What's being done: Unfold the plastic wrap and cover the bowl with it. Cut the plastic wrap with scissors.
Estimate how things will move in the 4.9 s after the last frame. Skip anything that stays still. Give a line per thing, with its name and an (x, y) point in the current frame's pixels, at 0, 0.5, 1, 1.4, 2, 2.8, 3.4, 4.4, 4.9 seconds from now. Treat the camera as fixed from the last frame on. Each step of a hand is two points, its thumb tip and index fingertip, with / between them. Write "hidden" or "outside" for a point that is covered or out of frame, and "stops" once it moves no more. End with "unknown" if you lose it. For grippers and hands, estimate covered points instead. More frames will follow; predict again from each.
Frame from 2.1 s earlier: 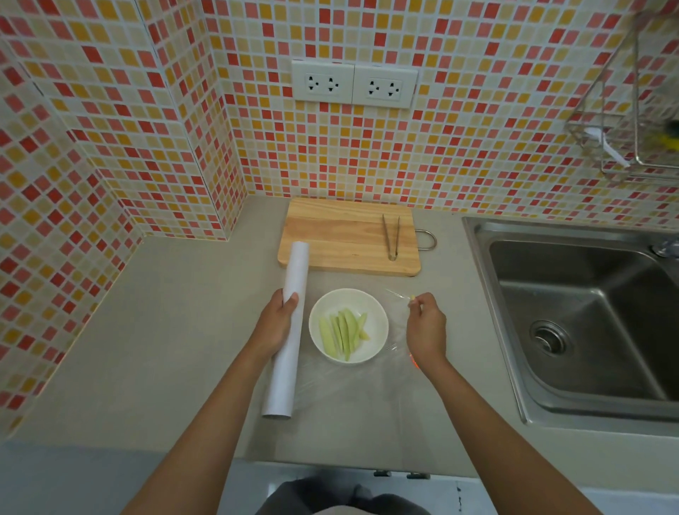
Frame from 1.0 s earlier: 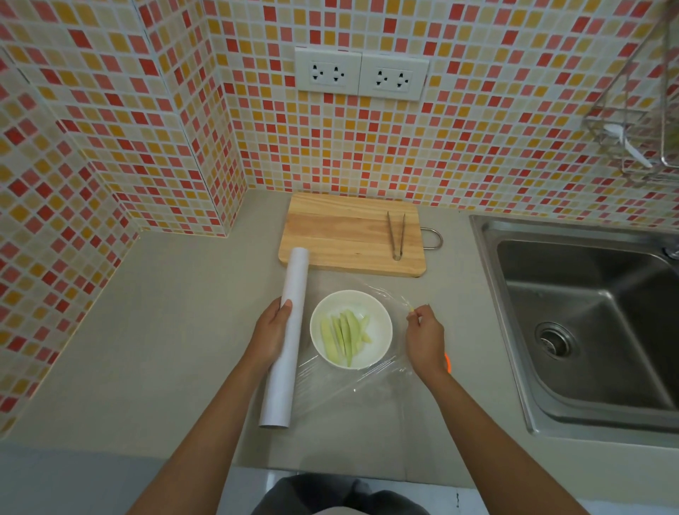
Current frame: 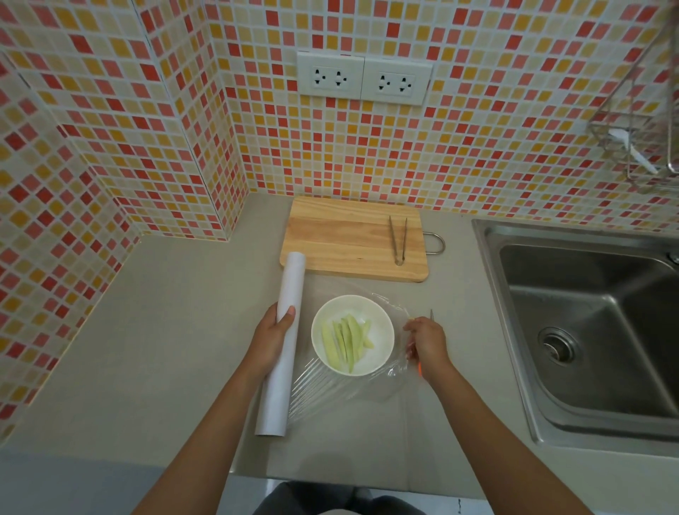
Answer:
white roll of plastic wrap: (284, 339) (288, 338) (284, 338) (281, 337) (277, 337) (282, 336) (275, 336) (279, 325) (279, 323)
orange-handled scissors: (431, 355) (431, 355) (431, 355) (431, 355) (431, 355) (431, 355) (439, 359) (347, 368) (281, 448)
left hand: (292, 306)/(293, 303) (297, 305)/(298, 303) (290, 305)/(292, 305) (288, 304)/(291, 300) (281, 302)/(286, 297) (286, 306)/(292, 313) (280, 302)/(285, 310) (284, 292)/(288, 306) (284, 292)/(282, 312)
right hand: (408, 333)/(406, 332) (386, 299)/(376, 287) (378, 304)/(368, 298) (378, 305)/(368, 301) (381, 316)/(367, 307) (426, 307)/(422, 303) (433, 365)/(442, 361) (348, 368)/(344, 380) (289, 420)/(293, 454)

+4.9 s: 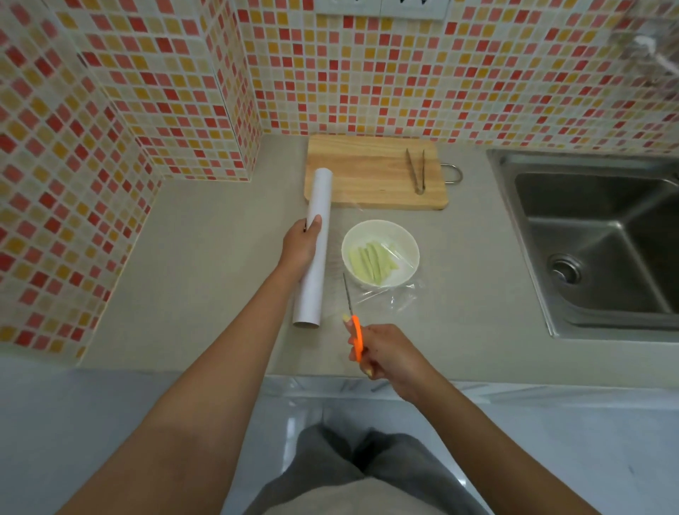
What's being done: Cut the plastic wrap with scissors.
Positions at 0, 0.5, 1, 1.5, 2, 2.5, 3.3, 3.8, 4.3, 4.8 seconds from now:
orange-handled scissors: (353, 317) (351, 351) (337, 325) (337, 322) (337, 323) (337, 312) (340, 282) (339, 264) (341, 242) (341, 229)
right hand: (342, 315)/(348, 344) (344, 339)/(351, 386) (329, 316)/(333, 354) (329, 315)/(331, 347) (329, 322)/(331, 347) (330, 304)/(329, 336) (333, 276)/(334, 308) (330, 259)/(331, 290) (333, 237)/(334, 270) (335, 225)/(335, 257)

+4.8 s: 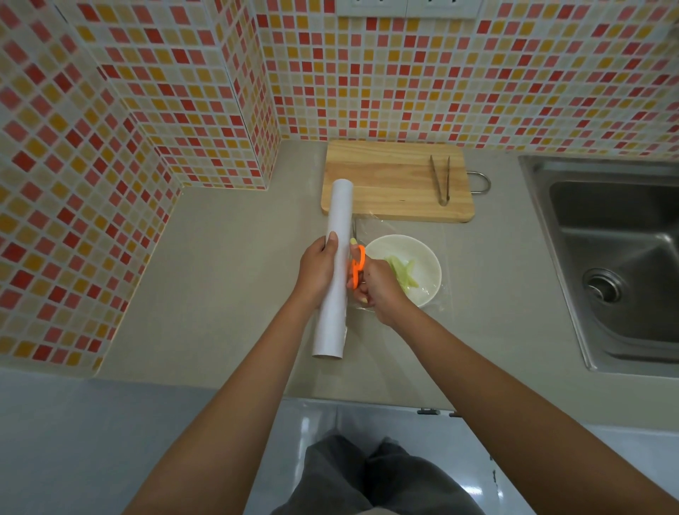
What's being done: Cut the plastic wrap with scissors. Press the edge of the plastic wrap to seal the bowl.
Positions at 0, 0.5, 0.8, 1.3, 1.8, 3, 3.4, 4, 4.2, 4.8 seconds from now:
white roll of plastic wrap: (336, 265) (336, 265) (337, 264) (335, 264) (333, 267) (307, 298) (306, 299) (301, 299) stops
orange-handled scissors: (358, 248) (358, 232) (359, 219) (359, 205) (357, 199) (481, 296) stops
left hand: (334, 233)/(340, 258) (334, 235)/(345, 257) (334, 233)/(346, 253) (333, 231)/(343, 250) (330, 234)/(344, 249) (319, 280)/(299, 261) (319, 286)/(295, 269) (315, 282)/(282, 269) (317, 277)/(285, 263) (361, 239)/(351, 250)
right hand: (351, 243)/(351, 277) (351, 229)/(352, 262) (352, 219)/(352, 249) (353, 204)/(353, 234) (351, 197)/(354, 228) (480, 305)/(482, 312) (476, 305)/(482, 311) (476, 302)/(486, 304) (472, 291)/(485, 295) (463, 261)/(471, 266)

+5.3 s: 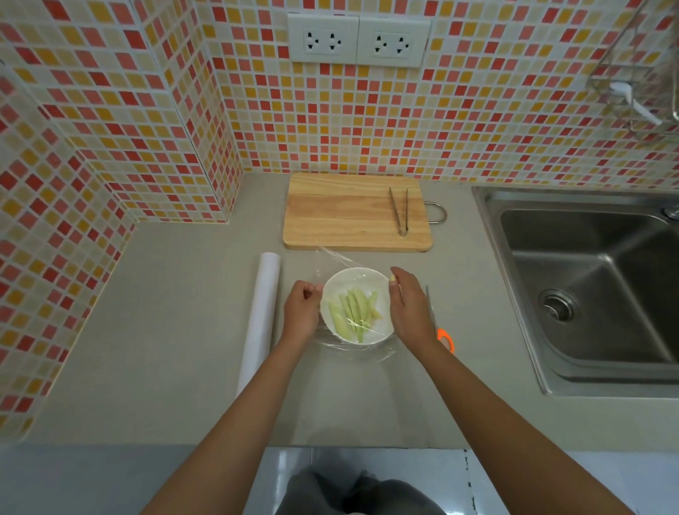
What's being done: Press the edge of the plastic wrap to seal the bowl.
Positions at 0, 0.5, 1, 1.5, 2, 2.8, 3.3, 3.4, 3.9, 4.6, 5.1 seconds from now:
left hand: (319, 286)/(316, 297) (314, 296)/(316, 302) (315, 293)/(319, 301) (317, 291)/(322, 281) (314, 295)/(332, 292) (322, 291)/(320, 276) (332, 265)/(337, 251) (338, 260)/(340, 244) (327, 284)/(324, 269) stops
right hand: (394, 282)/(390, 270) (394, 284)/(378, 285) (398, 289)/(383, 282) (399, 291)/(384, 285) (399, 293)/(386, 284) (410, 284)/(405, 277) (399, 277)/(388, 286) (395, 271)/(387, 281) (387, 274)/(390, 293) (387, 270)/(401, 295) (386, 267)/(409, 288)

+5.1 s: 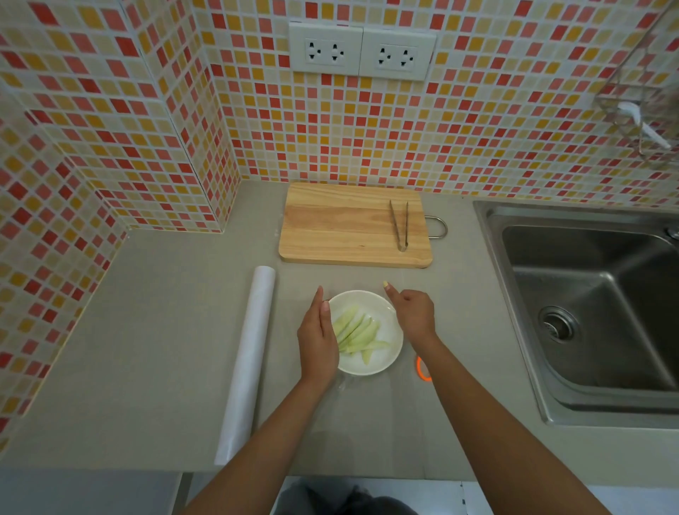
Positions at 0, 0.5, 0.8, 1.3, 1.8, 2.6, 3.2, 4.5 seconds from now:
left hand: (323, 304)/(319, 287) (324, 303)/(322, 287) (325, 303)/(322, 287) (319, 302)/(322, 287) (323, 304)/(327, 325) (333, 298)/(336, 329) (311, 303)/(312, 320) (334, 286)/(338, 274)
right hand: (385, 285)/(407, 309) (385, 296)/(408, 312) (421, 283)/(407, 295) (385, 298)/(368, 295) (391, 301)/(375, 298) (404, 307)/(388, 300) (401, 305)/(382, 304) (398, 298)/(380, 294)

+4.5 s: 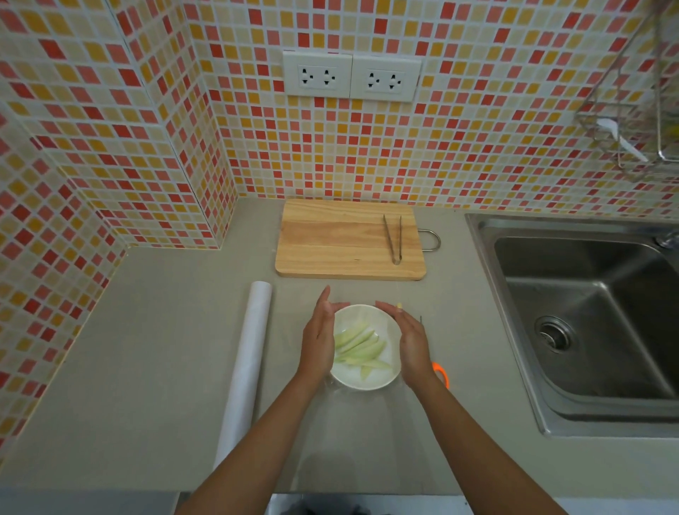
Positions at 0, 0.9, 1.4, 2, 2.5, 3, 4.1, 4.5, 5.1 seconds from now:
clear plastic wrap sheet: (363, 347) (357, 348) (353, 345) (352, 343) (355, 327) (351, 332) (354, 336) stops
white bowl of cucumber slices: (363, 347) (357, 348) (353, 345) (352, 343) (355, 326) (351, 332) (354, 336) stops
left hand: (329, 300)/(333, 288) (301, 321)/(315, 311) (296, 291)/(328, 294) (307, 309)/(340, 311) (303, 297)/(335, 303) (309, 302)/(331, 314) (342, 303)/(343, 285) (332, 301)/(330, 286) (325, 303)/(322, 284)
right hand: (392, 311)/(375, 306) (385, 306)/(366, 310) (393, 305)/(368, 316) (387, 312)/(368, 315) (391, 307)/(373, 306) (390, 312)/(375, 315) (371, 293)/(361, 287) (370, 295)/(356, 300) (368, 286)/(361, 303)

